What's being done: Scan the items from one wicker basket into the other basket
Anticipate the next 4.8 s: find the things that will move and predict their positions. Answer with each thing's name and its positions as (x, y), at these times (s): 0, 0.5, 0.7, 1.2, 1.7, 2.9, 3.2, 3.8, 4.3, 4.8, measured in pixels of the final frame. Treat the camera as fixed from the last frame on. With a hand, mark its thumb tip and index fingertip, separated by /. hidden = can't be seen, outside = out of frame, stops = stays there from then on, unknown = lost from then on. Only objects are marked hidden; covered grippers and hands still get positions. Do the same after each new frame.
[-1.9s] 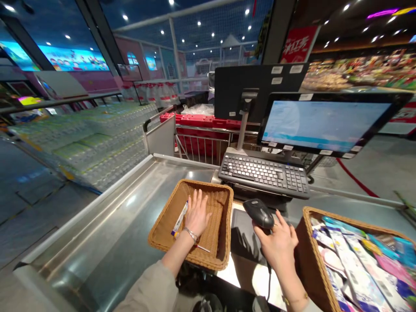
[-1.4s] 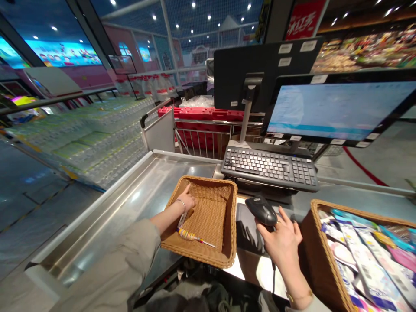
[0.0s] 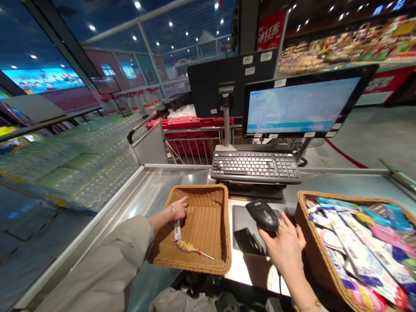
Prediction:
black handheld barcode scanner: (263, 217) (267, 217) (264, 217) (261, 216) (261, 219) (266, 223) (268, 224) (303, 224) (349, 233) (415, 250)
slim white packet with blue ends: (177, 227) (175, 226) (179, 222) (199, 206) (212, 200) (241, 197) (243, 197) (272, 195) (317, 198) (372, 208)
left hand: (180, 217)/(179, 219) (179, 215)/(177, 218) (181, 211)/(181, 215) (189, 207)/(189, 203) (203, 206)/(201, 200) (231, 202)/(228, 196) (233, 202)/(229, 196) (254, 199)/(250, 193) (288, 202)/(282, 193) (325, 207)/(321, 199)
right hand: (261, 226)/(264, 223) (266, 229)/(268, 226) (264, 229)/(266, 226) (262, 228)/(264, 222) (264, 233)/(263, 227) (270, 238)/(268, 229) (274, 239)/(270, 232) (304, 239)/(304, 231) (342, 242)/(352, 230) (406, 261)/(415, 252)

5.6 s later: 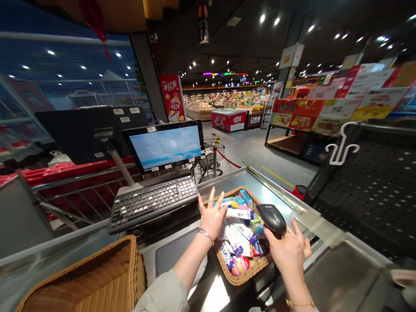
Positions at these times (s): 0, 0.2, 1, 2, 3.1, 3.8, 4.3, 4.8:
black handheld barcode scanner: (272, 219) (276, 219) (250, 216) (151, 268) (148, 271) (158, 263) (162, 262) (162, 262)
left hand: (227, 212)/(227, 210) (232, 210)/(235, 205) (208, 215)/(202, 201) outside/(72, 298) outside outside outside outside
right hand: (266, 226)/(270, 226) (270, 226)/(273, 228) (245, 225)/(252, 221) (149, 285)/(154, 275) (144, 288)/(151, 279) (155, 279)/(162, 271) (159, 277)/(165, 267) (161, 278)/(165, 266)

